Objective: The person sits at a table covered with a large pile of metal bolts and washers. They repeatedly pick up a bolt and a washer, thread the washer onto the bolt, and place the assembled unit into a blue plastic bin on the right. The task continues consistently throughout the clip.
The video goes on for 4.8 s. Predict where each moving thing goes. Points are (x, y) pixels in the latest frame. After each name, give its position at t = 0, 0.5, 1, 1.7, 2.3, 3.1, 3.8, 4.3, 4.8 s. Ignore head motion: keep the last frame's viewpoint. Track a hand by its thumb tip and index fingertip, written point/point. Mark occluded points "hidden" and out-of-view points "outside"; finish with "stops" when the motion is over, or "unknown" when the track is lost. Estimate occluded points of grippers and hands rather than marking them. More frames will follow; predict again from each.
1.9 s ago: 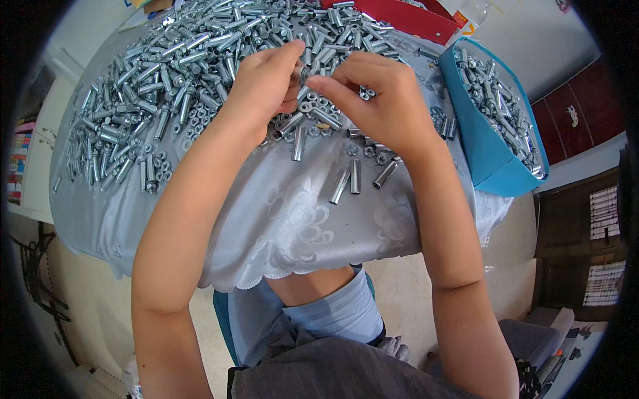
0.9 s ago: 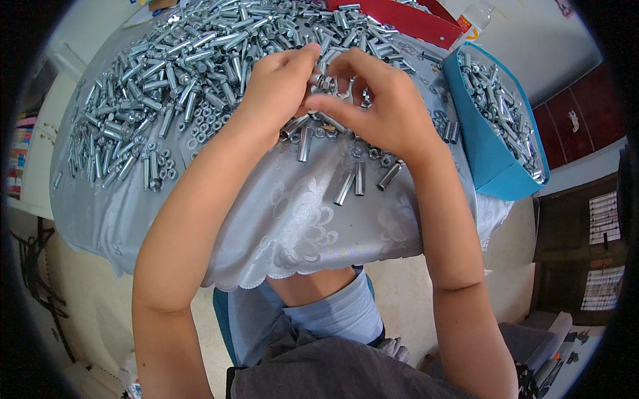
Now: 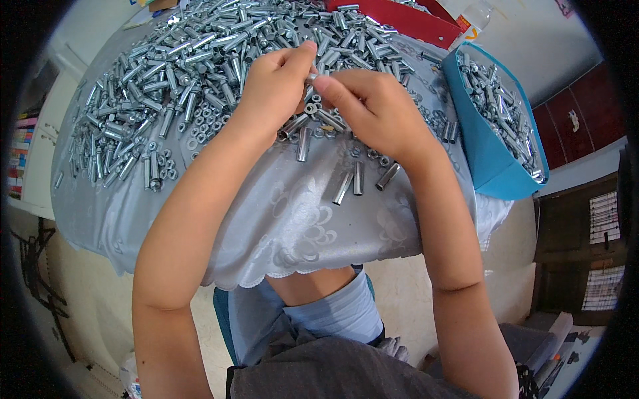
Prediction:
silver sleeve anchor bolt with nut: (312, 77) (331, 55) hidden hidden hidden hidden hidden hidden hidden
silver sleeve anchor bolt: hidden hidden hidden hidden (320, 77) (328, 68) (319, 46) (286, 23) (343, 59)
left hand: (314, 42)/(313, 72) (337, 32)/(331, 49) (252, 3)/(246, 16) (288, 38)/(252, 10) (303, 46)/(284, 29) (319, 54)/(320, 49) (320, 41)/(309, 28) (285, 20)/(276, 14) (331, 78)/(330, 41)
right hand: (322, 97)/(336, 96) (350, 47)/(335, 97) (399, 28)/(373, 54) (336, 96)/(330, 63) (336, 96)/(332, 69) (335, 88)/(333, 51) (335, 72)/(332, 64) (344, 67)/(346, 63) (362, 47)/(369, 34)

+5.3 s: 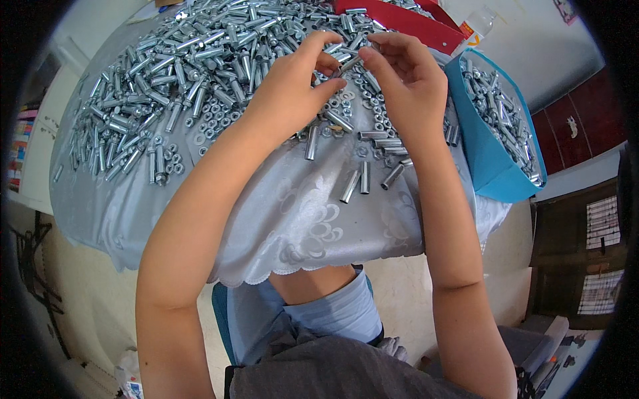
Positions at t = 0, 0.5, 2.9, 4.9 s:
silver sleeve anchor bolt: (347, 66) (347, 67) (325, 59) hidden
left hand: (343, 84)/(340, 44) (343, 87)/(339, 47) (329, 41)/(313, 76) (350, 48)/(337, 77)
right hand: (367, 54)/(373, 41) (366, 56)/(372, 44) (359, 80)/(360, 73) (348, 63)/(347, 55)

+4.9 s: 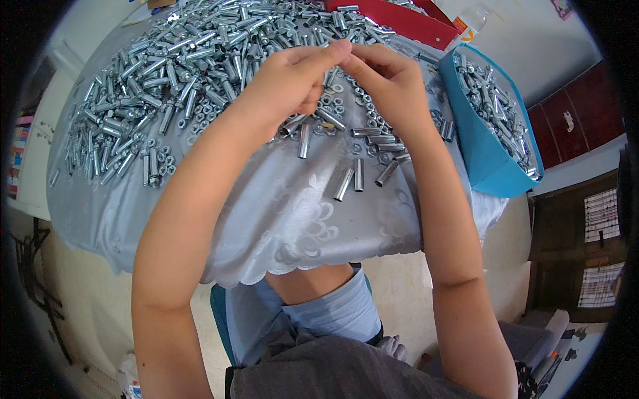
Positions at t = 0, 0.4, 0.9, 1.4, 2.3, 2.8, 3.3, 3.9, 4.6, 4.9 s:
silver sleeve anchor bolt: hidden hidden hidden hidden (337, 58) (337, 59) (323, 67) (314, 61) (304, 55) (302, 53)
left hand: (342, 45)/(329, 75) (310, 40)/(317, 58) (312, 44)/(320, 62) (317, 53)/(324, 64) (332, 59)/(329, 81) (335, 58)/(333, 82) (330, 49)/(333, 79) (339, 45)/(326, 73) (315, 39)/(313, 60) (314, 38)/(311, 59)
right hand: (340, 60)/(339, 52) (347, 82)/(348, 72) (350, 90)/(351, 80) (350, 88)/(356, 80) (347, 55)/(338, 63) (356, 49)/(344, 56) (352, 49)/(340, 55) (340, 66)/(335, 57) (345, 93)/(345, 83) (343, 103)/(339, 91)

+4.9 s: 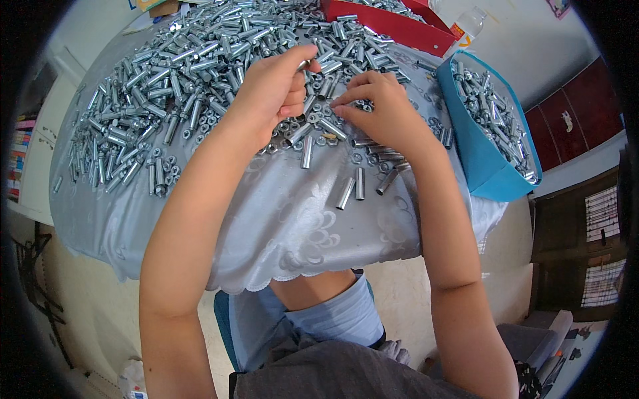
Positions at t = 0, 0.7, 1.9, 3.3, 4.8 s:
silver sleeve anchor bolt: (304, 65) (318, 72) (320, 76) (322, 80) (328, 86)
silver hex nut: hidden (341, 71) (335, 70) (334, 79) (335, 88)
left hand: (315, 50)/(313, 71) (323, 54)/(318, 79) (327, 50)/(308, 88) (328, 50)/(318, 78) (334, 56)/(324, 86)
right hand: (344, 113)/(340, 101) (344, 79)/(343, 75) (345, 73)/(339, 67) (335, 92)/(345, 77) (328, 97)/(340, 109)

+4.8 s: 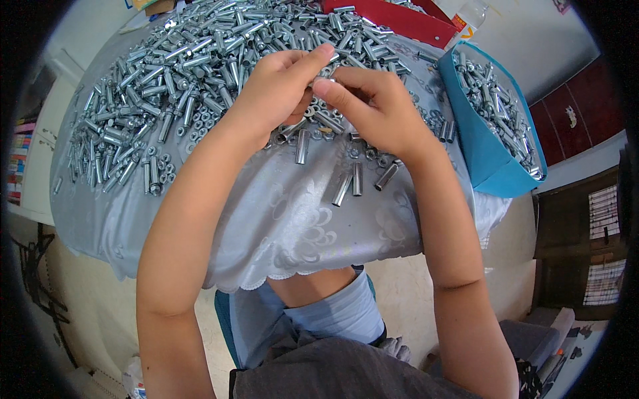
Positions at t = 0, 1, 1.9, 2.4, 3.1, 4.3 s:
silver metal anchor sleeve: (329, 124) (329, 124) (330, 122) (326, 86) (306, 43) (335, 59)
left hand: (327, 46)/(318, 78) (354, 90)/(342, 101) (321, 129)/(335, 112) (320, 96)/(328, 69) (311, 49)/(300, 35) (319, 55)/(323, 74)
right hand: (321, 89)/(335, 101) (393, 27)/(375, 55) (350, 67)/(352, 66) (344, 88)/(340, 73) (337, 73)/(335, 71) (353, 42)/(329, 65)

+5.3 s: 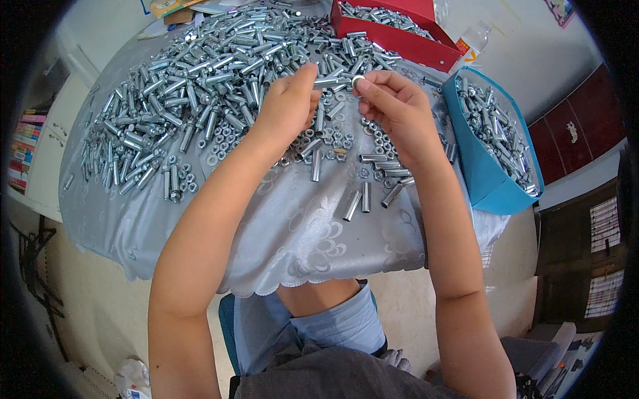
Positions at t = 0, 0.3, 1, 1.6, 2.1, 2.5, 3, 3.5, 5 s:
flat silver washer: (357, 82) (359, 84) (346, 78) (346, 78) (345, 82) (347, 82) (352, 84) hidden (349, 83)
left hand: (315, 61)/(298, 98) (325, 64)/(324, 106) (322, 63)/(308, 99) (324, 67)/(308, 100) (322, 69)/(305, 102) (325, 69)/(308, 102) stops
right hand: (363, 84)/(359, 81) (367, 84)/(359, 83) (361, 105)/(365, 96) (362, 115)/(363, 105) (358, 91)/(357, 89) (369, 82)/(361, 81) (365, 82)/(358, 84) (355, 90)/(354, 89) (368, 81)/(356, 81)

